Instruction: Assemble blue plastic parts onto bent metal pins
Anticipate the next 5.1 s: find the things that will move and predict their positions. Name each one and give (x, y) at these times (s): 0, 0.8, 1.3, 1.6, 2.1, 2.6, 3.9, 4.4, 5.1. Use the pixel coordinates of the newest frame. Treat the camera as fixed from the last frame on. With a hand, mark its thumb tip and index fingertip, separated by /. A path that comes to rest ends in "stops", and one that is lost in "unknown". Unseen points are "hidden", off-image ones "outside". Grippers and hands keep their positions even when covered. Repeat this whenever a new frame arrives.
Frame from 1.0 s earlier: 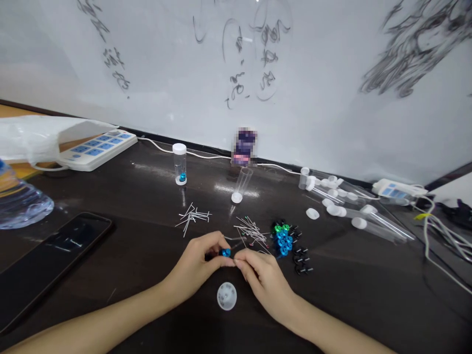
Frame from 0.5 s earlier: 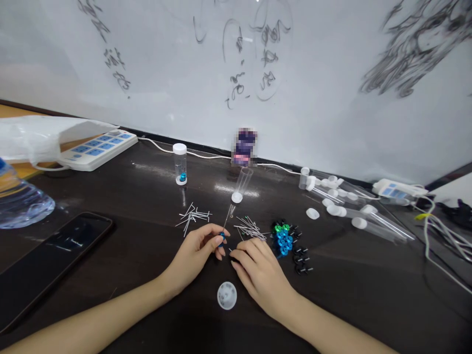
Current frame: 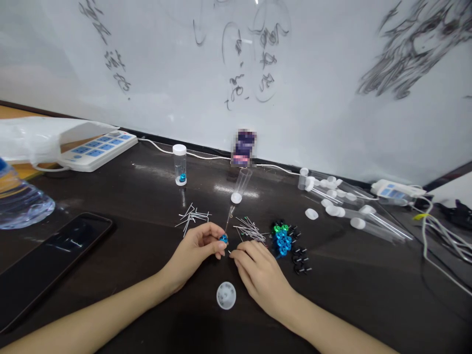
L-shaped metal hex key: (231, 254) (236, 262) stops
tangle of bent metal pins: (250, 230) (250, 230) (242, 234) (243, 240) (239, 244) (243, 246) (253, 245) stops
left hand: (228, 242)/(227, 237) (221, 230)/(226, 229) (221, 230)/(223, 231) (221, 231)/(227, 231) (224, 233)/(228, 235) (226, 236)/(228, 237) stops
right hand: (239, 260)/(230, 258) (244, 254)/(233, 248) (250, 236)/(247, 235) (248, 237)/(248, 243) (243, 243)/(242, 243) (249, 239)/(248, 247) (268, 229)/(268, 234) stops

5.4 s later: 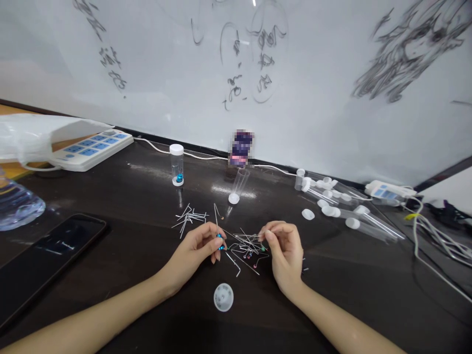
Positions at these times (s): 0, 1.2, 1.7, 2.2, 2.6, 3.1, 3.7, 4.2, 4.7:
right hand: (270, 230)/(274, 233) (266, 230)/(265, 235) (263, 229)/(260, 233) (281, 239)/(272, 242) (266, 237)/(259, 243) (254, 232)/(254, 242) (254, 232)/(251, 238) (254, 232)/(243, 235) (255, 231)/(249, 227)

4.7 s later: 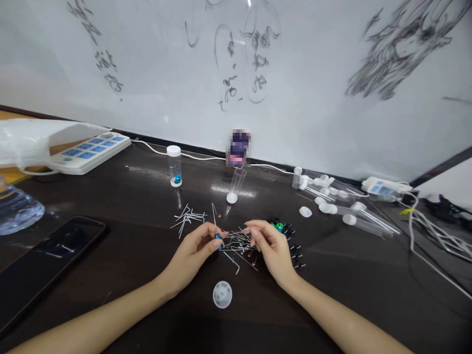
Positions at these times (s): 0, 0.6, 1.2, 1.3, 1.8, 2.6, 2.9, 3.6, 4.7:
small round translucent dish: (222, 294) (222, 294) (222, 294) (222, 294) (222, 294) (222, 294) (222, 294) (225, 280) (224, 280)
left hand: (223, 240)/(224, 242) (221, 238)/(222, 241) (217, 233)/(219, 235) (216, 233)/(219, 234) (218, 233)/(219, 234) (220, 234)/(223, 235) (219, 234)/(226, 233) (223, 239)/(222, 237) (222, 239)/(224, 233)
right hand: (253, 229)/(246, 225) (247, 233)/(240, 233) (251, 231)/(249, 239) (252, 230)/(250, 231) (234, 258)/(233, 259) (237, 253)/(231, 255) (236, 273)/(226, 265) (234, 266)/(226, 256) (244, 243)/(233, 242)

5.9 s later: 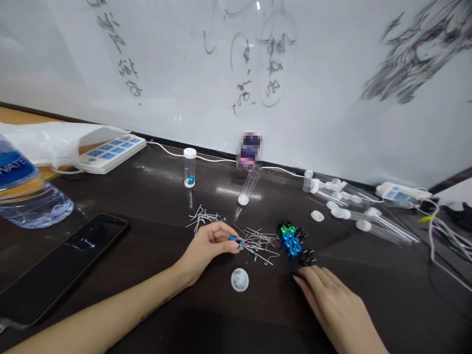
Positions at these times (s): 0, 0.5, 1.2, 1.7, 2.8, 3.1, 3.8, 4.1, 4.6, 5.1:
right hand: (302, 276)/(300, 279) (256, 257)/(253, 263) (251, 251)/(244, 244) (248, 256)/(246, 250) (248, 261)/(246, 257) stops

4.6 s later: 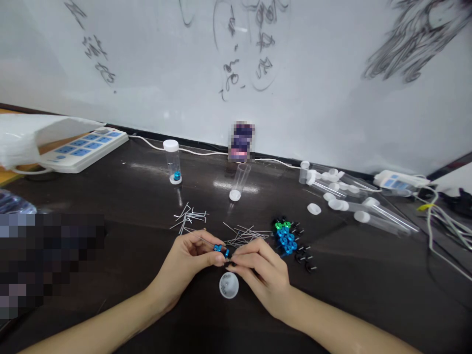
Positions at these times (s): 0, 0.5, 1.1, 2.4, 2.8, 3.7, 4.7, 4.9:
right hand: (235, 267)/(231, 263) (237, 267)/(229, 264) (238, 267)/(227, 261) (235, 269)/(232, 260) (234, 265)/(237, 260) (237, 260)/(238, 252) (237, 256)/(230, 257) (237, 255)/(230, 258)

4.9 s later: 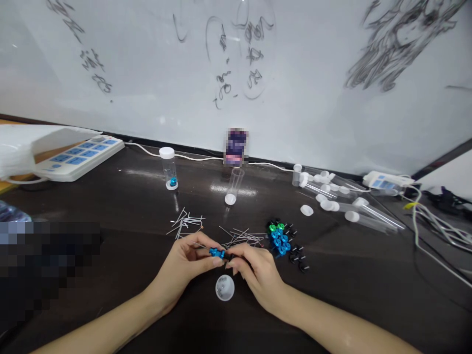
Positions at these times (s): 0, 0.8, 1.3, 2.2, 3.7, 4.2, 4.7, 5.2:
left hand: (223, 260)/(219, 250) (223, 258)/(218, 249) (220, 254)/(215, 245) stops
right hand: (232, 257)/(225, 261) (228, 262)/(226, 257) (228, 261)/(226, 251) (227, 261)/(224, 255) (227, 260)/(226, 246) (227, 259)/(224, 249) (227, 257)/(224, 257) (226, 258)/(224, 254)

